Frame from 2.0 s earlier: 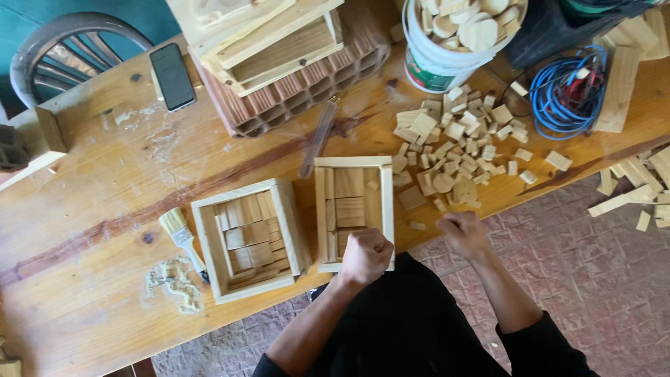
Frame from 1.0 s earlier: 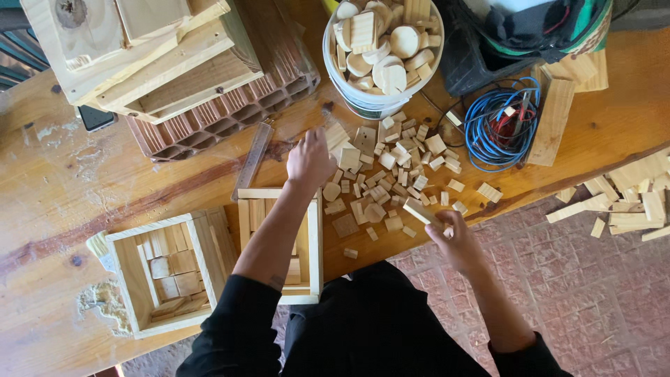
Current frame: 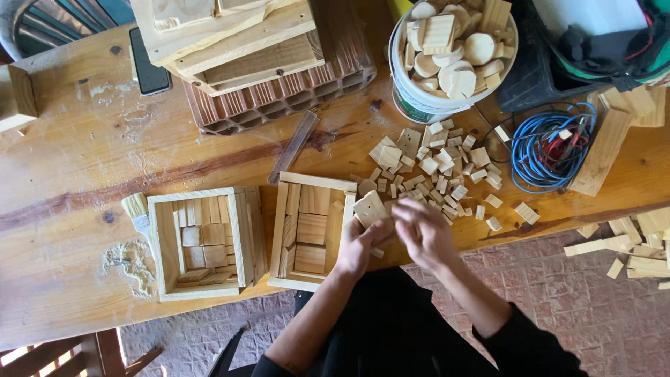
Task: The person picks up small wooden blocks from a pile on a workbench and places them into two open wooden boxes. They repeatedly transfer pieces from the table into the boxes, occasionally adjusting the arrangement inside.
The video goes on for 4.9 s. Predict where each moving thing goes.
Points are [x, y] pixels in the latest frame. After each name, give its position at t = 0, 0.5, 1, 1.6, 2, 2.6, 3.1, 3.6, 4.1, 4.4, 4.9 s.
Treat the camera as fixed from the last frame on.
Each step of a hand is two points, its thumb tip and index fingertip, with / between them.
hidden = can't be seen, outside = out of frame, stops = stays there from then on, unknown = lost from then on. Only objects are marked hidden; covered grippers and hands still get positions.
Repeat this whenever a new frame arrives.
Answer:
flat wooden plank with drilled holes: [371, 212] [356, 233] [335, 211] [322, 219] [304, 239] [319, 243] [349, 218] [333, 228] [316, 235] [305, 244] [234, 268]
rectangular wooden block: [379, 229] [362, 251] hidden hidden hidden hidden hidden hidden hidden hidden hidden
square wooden block: [384, 152] [382, 148] [343, 215] [329, 226] [313, 248] [329, 254] [357, 231] [346, 238] [329, 245] [319, 254] [247, 279]
small square wooden tile: [389, 158] hidden hidden [359, 214] [382, 161] stops
brown wooden tile: [374, 222] [374, 222] [374, 222] [374, 222] [374, 222] [368, 219] [367, 242] [352, 248] [335, 253] [324, 263] [247, 290]
thick wooden block: hidden hidden hidden hidden hidden hidden hidden hidden hidden [389, 198] [377, 167]
left hand: [386, 217]/[385, 212] [367, 242]/[365, 237] [358, 218]/[357, 217] [345, 225]/[340, 225] [322, 244]/[317, 246] [333, 250]/[332, 246] [355, 233]/[359, 225] [353, 237]/[345, 229] [335, 243]/[327, 239] [324, 253]/[318, 244] [257, 282]/[256, 265]
right hand: [399, 220]/[394, 206] [378, 162]/[390, 139] [364, 234]/[356, 211] [368, 219]/[372, 222] [382, 228]/[381, 219] [391, 226]/[379, 212] [369, 246]/[373, 231] [398, 228]/[395, 211] [399, 213]/[389, 197] [398, 209]/[392, 190] [363, 179]/[387, 146]

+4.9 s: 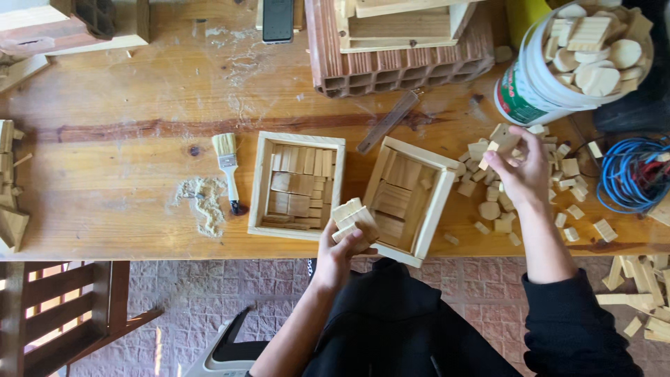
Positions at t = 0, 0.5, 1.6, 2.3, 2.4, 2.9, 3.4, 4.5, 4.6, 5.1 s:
flat wooden plank with drilled holes: [347, 210] [240, 181] [258, 179] [251, 174] [247, 175] [245, 178] [243, 181] [230, 185] stops
rectangular wooden block: hidden hidden hidden hidden hidden [278, 189] [274, 191] [263, 199] stops
square wooden block: [357, 223] [249, 195] [261, 192] [290, 180] [296, 178] [309, 186] [304, 183] [306, 183] [303, 182] [294, 186]
brown wooden tile: [364, 229] [256, 202] hidden hidden hidden hidden hidden hidden hidden hidden
thick wooden block: [499, 146] [387, 155] [268, 189] hidden hidden hidden hidden hidden hidden hidden
left hand: [361, 230]/[355, 216] [249, 201]/[250, 186] [269, 199]/[268, 189] [264, 185]/[262, 176] [258, 185]/[256, 178] [254, 187]/[252, 181] [252, 189]/[251, 184] [237, 194]/[238, 187] stops
right hand: [485, 153]/[512, 128] [369, 169]/[398, 131] [273, 191]/[282, 178] [303, 170]/[306, 172] [308, 167]/[315, 167] [319, 184]/[321, 178] [313, 203]/[309, 191] [299, 206]/[300, 201] [294, 205]/[293, 202] [300, 195]/[297, 190]

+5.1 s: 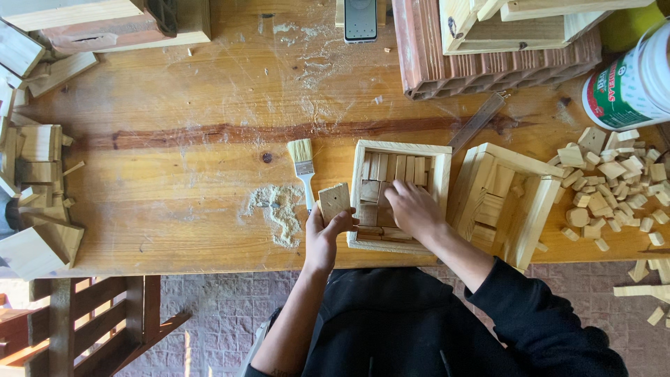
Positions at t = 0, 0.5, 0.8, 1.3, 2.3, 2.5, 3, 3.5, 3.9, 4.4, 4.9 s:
flat wooden plank with drilled holes: [335, 202] [339, 201] [348, 201] [354, 204] [395, 192] [430, 174] [446, 180] [451, 184] [450, 197] [556, 239] [593, 240]
rectangular wooden block: [367, 214] [368, 213] hidden hidden [369, 213] [380, 200] [399, 217] [397, 217] [401, 218] [406, 220] [406, 220]
left hand: [345, 211]/[341, 203] [349, 211]/[345, 204] [353, 211]/[352, 202] [358, 212]/[358, 202] [366, 195]/[379, 197] [381, 207]/[385, 207] [384, 214]/[391, 209] [382, 223]/[383, 222] [431, 192]/[429, 185] [545, 241]/[534, 231] [570, 267]/[558, 265]
right hand: [397, 205]/[390, 199] [394, 205]/[397, 200] [396, 208]/[395, 200] [386, 203]/[390, 194] [415, 181]/[411, 180] [454, 166]/[451, 164] [469, 175]/[469, 171] [475, 182]/[473, 178] [474, 211]/[475, 202] [566, 253]/[571, 250] [610, 240]/[597, 246]

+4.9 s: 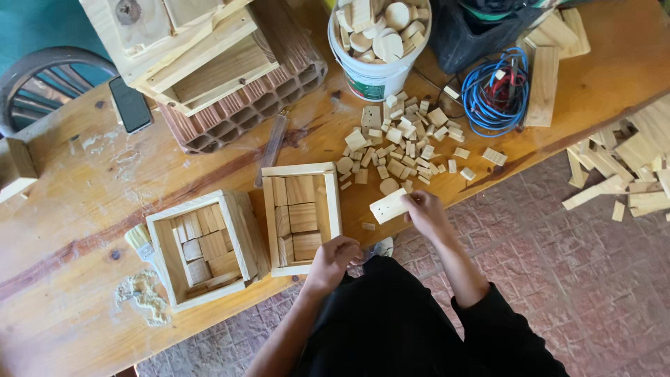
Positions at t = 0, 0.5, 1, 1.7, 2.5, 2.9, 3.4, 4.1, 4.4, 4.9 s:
flat wooden plank with drilled holes: [390, 206] [365, 173] [344, 133] [342, 105] stops
small square wooden tile: [355, 140] [355, 140] [355, 140] [355, 140] [363, 126] [367, 109] [400, 169] [395, 175] [388, 169] [393, 167]
left hand: [358, 246]/[360, 245] [351, 247]/[352, 245] [331, 248]/[333, 246] [354, 230]/[357, 229] [470, 193]/[458, 201] [502, 261]/[488, 264] [403, 188]/[382, 179] [385, 213]/[372, 203] [377, 206]/[369, 200] [358, 225]/[357, 225]
right hand: [400, 200]/[402, 209] [374, 172]/[376, 173] [351, 140]/[355, 142] [348, 149]/[369, 134] [369, 124]/[371, 126] [376, 110]/[375, 112] [398, 183]/[403, 161] [399, 179]/[399, 165] [391, 176]/[394, 164] [396, 170]/[400, 166]

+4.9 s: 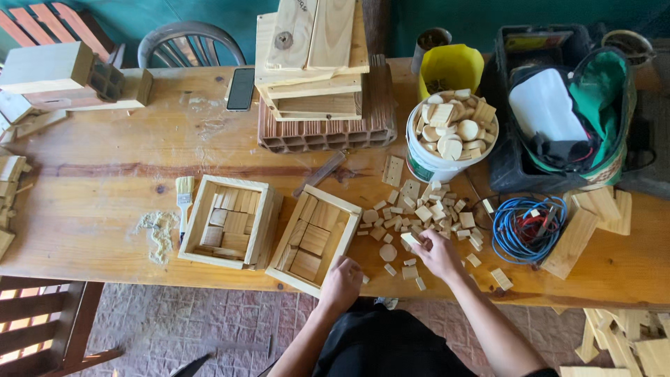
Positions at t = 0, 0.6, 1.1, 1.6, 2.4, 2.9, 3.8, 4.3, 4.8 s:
handful of small wooden blocks: hidden hidden hidden hidden [403, 239] [390, 239] [389, 235] [390, 244] [398, 238]
left hand: [358, 272]/[358, 272] [374, 279]/[372, 276] [395, 263]/[398, 256] [407, 259]/[405, 236] [413, 249]/[403, 229] [395, 230]/[395, 225] [387, 220]/[396, 223] [391, 227]/[398, 233] [394, 221]/[405, 227]
right hand: [413, 244]/[418, 243] [412, 248]/[420, 245] [408, 248]/[419, 247] [452, 250]/[453, 247] [476, 252]/[484, 247] [419, 226]/[433, 215] [394, 229]/[403, 231] [433, 222]/[445, 215] [415, 223]/[419, 221]

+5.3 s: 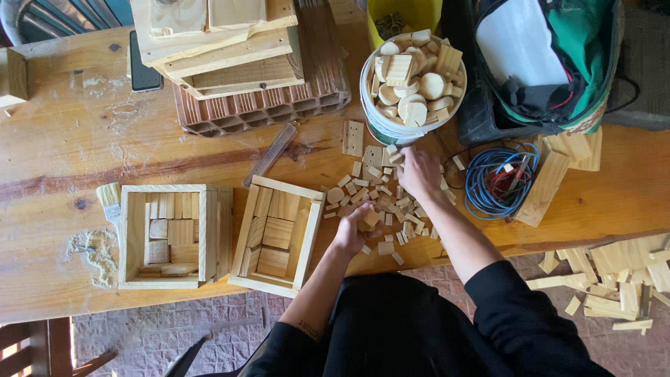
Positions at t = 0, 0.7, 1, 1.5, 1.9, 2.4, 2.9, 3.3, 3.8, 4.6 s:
handful of small wooden blocks: [370, 219] [364, 222] [364, 223] [364, 226] [361, 236] [358, 245] [347, 242] [285, 224] [292, 211] [292, 222]
small flat wooden block: hidden hidden hidden [392, 177] [397, 170] [402, 164] [357, 200] [348, 208] [347, 210] [341, 209]
left hand: [368, 205]/[371, 203] [361, 208]/[364, 207] [361, 210]/[364, 209] [361, 212]/[363, 211] [356, 221]/[359, 220] [352, 229]/[356, 229] [340, 232]/[346, 225] [278, 216]/[278, 214] [282, 202]/[283, 206] [292, 216]/[285, 215]
right hand: [399, 167]/[404, 155] [396, 166]/[398, 166] [401, 169]/[396, 165] [395, 187]/[397, 173] [401, 180]/[403, 169] [401, 178]/[410, 167] [358, 214]/[365, 200] [349, 222]/[357, 206] [348, 223]/[355, 208] [346, 222]/[351, 205]

